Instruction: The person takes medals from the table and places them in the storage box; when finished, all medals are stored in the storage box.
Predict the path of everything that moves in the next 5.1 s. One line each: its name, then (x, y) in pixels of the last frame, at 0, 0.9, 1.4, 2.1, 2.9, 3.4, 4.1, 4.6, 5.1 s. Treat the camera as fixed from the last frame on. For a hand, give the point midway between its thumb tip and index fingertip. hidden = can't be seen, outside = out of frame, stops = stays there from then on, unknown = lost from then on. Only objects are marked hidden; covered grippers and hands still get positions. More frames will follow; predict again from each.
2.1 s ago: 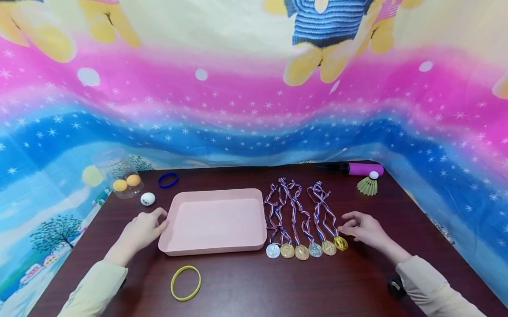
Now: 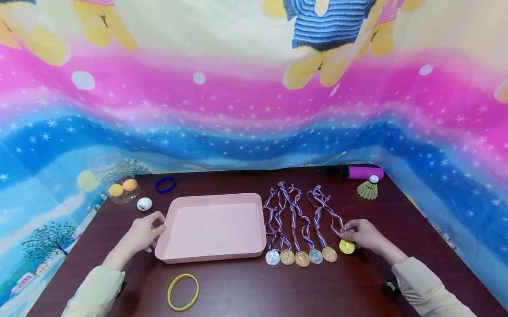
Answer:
gold medal with striped ribbon: (347, 246) (345, 242) (346, 203) (295, 176) (258, 192) (259, 226) (254, 244) stops
right hand: (336, 236) (335, 231) (335, 192) (286, 162) (252, 180) (252, 213) (246, 232) stops

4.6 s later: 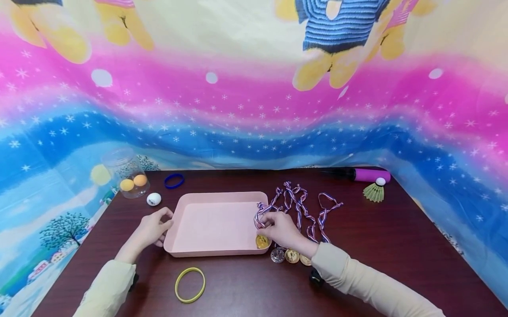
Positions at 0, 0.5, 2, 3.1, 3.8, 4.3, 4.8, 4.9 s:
bronze medal with striped ribbon: (334, 255) (334, 255) (334, 255) (336, 255) (333, 249) (323, 228) (308, 202) (300, 198)
right hand: (254, 229) (253, 229) (296, 215) (320, 237) (323, 231) (318, 208) (304, 181) (296, 178)

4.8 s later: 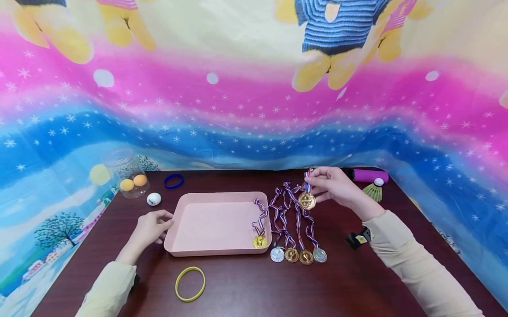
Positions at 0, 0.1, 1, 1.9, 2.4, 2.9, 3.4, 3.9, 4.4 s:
bronze medal with striped ribbon: (307, 201) (299, 196) (252, 221) (245, 242) stops
right hand: (303, 181) (295, 177) (248, 202) (242, 224) (245, 225) (245, 225) (245, 227) (245, 228) (257, 212)

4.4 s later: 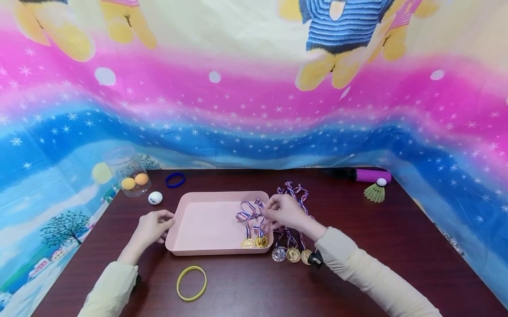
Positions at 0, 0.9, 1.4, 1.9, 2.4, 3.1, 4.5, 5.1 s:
silver medal with striped ribbon: hidden (322, 256) (321, 256) (322, 255) (325, 250) (324, 237) (260, 176) (244, 209)
right hand: (260, 212) (311, 232) (310, 239) (309, 239) (314, 234) (313, 220) (252, 158) (239, 192)

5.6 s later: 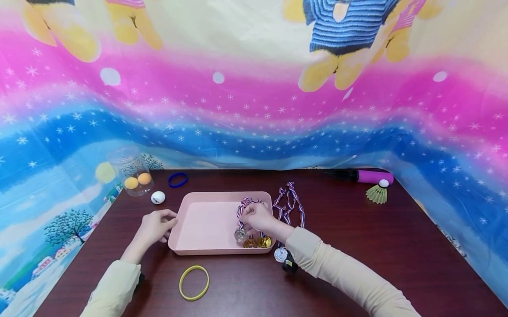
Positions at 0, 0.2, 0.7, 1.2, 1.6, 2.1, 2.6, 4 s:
silver medal with striped ribbon: (240, 235) (240, 240) (236, 244) stops
bronze medal with striped ribbon: (310, 258) (310, 258) (310, 258) (310, 258) (310, 258) (310, 258) (310, 258) (308, 245)
right hand: (237, 218) (236, 222) (234, 229) (235, 228) (240, 226) (271, 207) (297, 229) (301, 226)

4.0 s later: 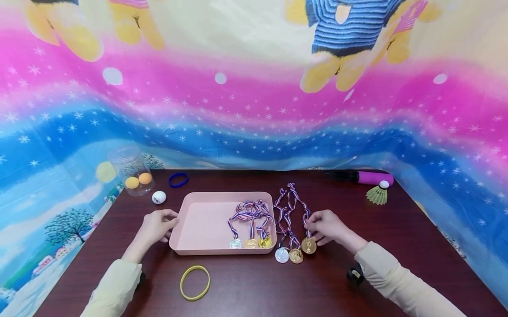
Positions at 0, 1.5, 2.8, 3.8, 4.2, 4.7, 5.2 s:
bronze medal with striped ribbon: (309, 246) (261, 181) (230, 227) (222, 244) stops
right hand: (301, 227) (256, 158) (228, 210) (224, 228) stops

